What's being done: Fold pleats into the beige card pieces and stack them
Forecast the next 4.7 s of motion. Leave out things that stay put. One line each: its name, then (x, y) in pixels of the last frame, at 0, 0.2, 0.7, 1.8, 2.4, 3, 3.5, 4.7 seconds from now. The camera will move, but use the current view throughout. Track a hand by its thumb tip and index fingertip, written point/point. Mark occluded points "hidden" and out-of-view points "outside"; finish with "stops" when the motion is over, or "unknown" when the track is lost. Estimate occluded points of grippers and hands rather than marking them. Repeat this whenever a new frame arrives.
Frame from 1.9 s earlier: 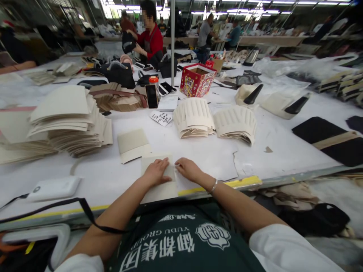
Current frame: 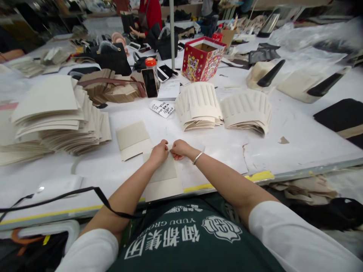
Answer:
left hand: (166, 152)/(168, 145) (167, 151)/(169, 146) (167, 167)/(165, 155) (169, 176)/(171, 160) (166, 176)/(169, 158) (166, 177)/(170, 161) (165, 175)/(166, 158) (161, 157)/(163, 148)
right hand: (171, 154)/(171, 155) (171, 154)/(171, 155) (172, 154)/(172, 156) (179, 198)/(174, 197) (184, 165)/(180, 161) (171, 176)/(172, 173) (192, 185)/(187, 184) (165, 154)/(166, 158)

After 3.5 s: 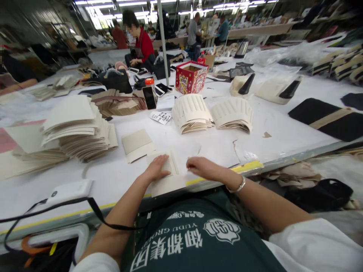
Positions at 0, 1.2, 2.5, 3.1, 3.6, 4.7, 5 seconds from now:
narrow paper strip: hidden hidden (168, 176) (165, 167) (190, 187) (214, 151) (214, 151)
left hand: (168, 171)/(168, 156) (163, 156)/(165, 149) (163, 174)/(166, 158) (165, 174)/(168, 159) (163, 174)/(166, 157) (163, 174)/(164, 157) (164, 160)/(164, 160)
right hand: (192, 174)/(188, 174) (166, 154)/(167, 158) (169, 175)/(165, 169) (167, 172)/(169, 172) (186, 181)/(186, 180) (172, 202)/(171, 201) (198, 162)/(193, 160)

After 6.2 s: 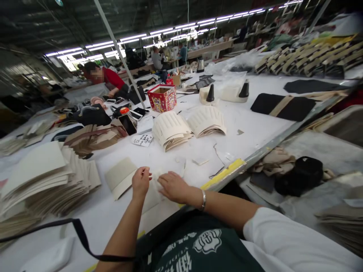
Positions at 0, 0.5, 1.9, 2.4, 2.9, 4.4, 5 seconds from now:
beige card piece: (155, 198) (157, 199) (155, 200) (156, 197) (157, 198) (160, 201) (160, 208)
narrow paper strip: (200, 161) (194, 146) (173, 162) hidden hidden hidden hidden
narrow paper strip: (181, 174) (181, 174) (178, 167) hidden hidden hidden hidden
left hand: (148, 168)/(150, 169) (168, 167)/(167, 163) (137, 200)/(137, 195) (140, 198)/(139, 193) (142, 191)/(143, 185) (147, 185)/(150, 176) (145, 184)/(148, 178)
right hand: (161, 188)/(161, 179) (196, 148)/(194, 148) (178, 164)/(179, 160) unknown

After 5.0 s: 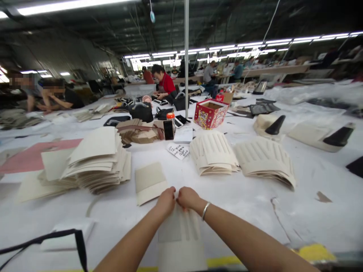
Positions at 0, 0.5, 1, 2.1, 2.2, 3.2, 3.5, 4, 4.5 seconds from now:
beige card piece: (180, 238) (181, 230) (182, 232) (182, 232) (183, 234) (182, 234) (181, 232) (184, 231) (183, 227)
narrow paper strip: hidden hidden hidden hidden hidden (177, 225) (177, 231) (176, 219) (182, 240)
left hand: (171, 200)/(176, 193) (173, 198)/(178, 193) (174, 199)/(178, 191) (174, 232)/(175, 205) (174, 232)/(175, 206) (172, 238)/(172, 202) (173, 237)/(172, 201) (171, 238)/(171, 201) (173, 235)/(174, 203)
right hand: (181, 199)/(180, 199) (180, 199)/(181, 199) (180, 200)/(182, 199) (178, 205)/(177, 204) (177, 206)/(177, 206) (179, 232)/(175, 228) (184, 238)/(176, 234) (178, 232)/(178, 227) (184, 236)/(180, 235)

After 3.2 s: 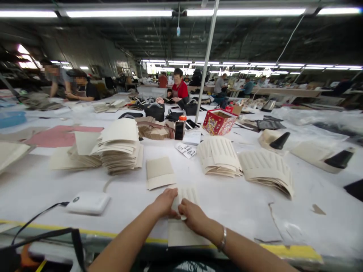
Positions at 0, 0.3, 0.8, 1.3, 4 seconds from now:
beige card piece: (186, 218) (185, 215) (187, 216) (187, 212) (194, 210)
narrow paper strip: (182, 209) (183, 213) (181, 204) (186, 221) hidden
left hand: (177, 219)/(179, 190) (178, 218)/(179, 190) (176, 219)/(178, 189) (178, 217)/(180, 192) (180, 205)/(178, 193)

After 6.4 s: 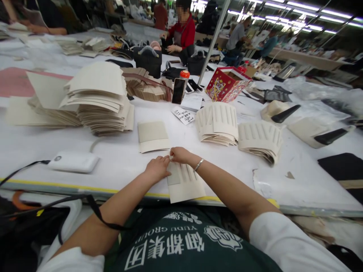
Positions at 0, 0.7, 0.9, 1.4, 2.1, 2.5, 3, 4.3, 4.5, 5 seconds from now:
narrow paper strip: hidden (173, 180) (175, 165) (173, 169) (170, 174) (173, 176) (180, 199) (176, 201) (207, 217) hidden
left hand: (169, 173)/(171, 162) (170, 179)/(170, 159) (170, 180)/(170, 159) (171, 180)/(171, 158) (171, 179)/(170, 159) (171, 183)/(171, 158) (172, 182)/(172, 160) (170, 183)/(171, 158) (172, 181)/(172, 158) (168, 163)/(169, 155)
right hand: (173, 159)/(171, 156) (178, 187)/(175, 185) (179, 168)/(174, 164) (175, 165)/(173, 164) (177, 180)/(175, 180) (176, 180)/(174, 172) (180, 200)/(175, 197) (180, 203)/(174, 199) (204, 217)/(201, 212) (235, 241)/(231, 239)

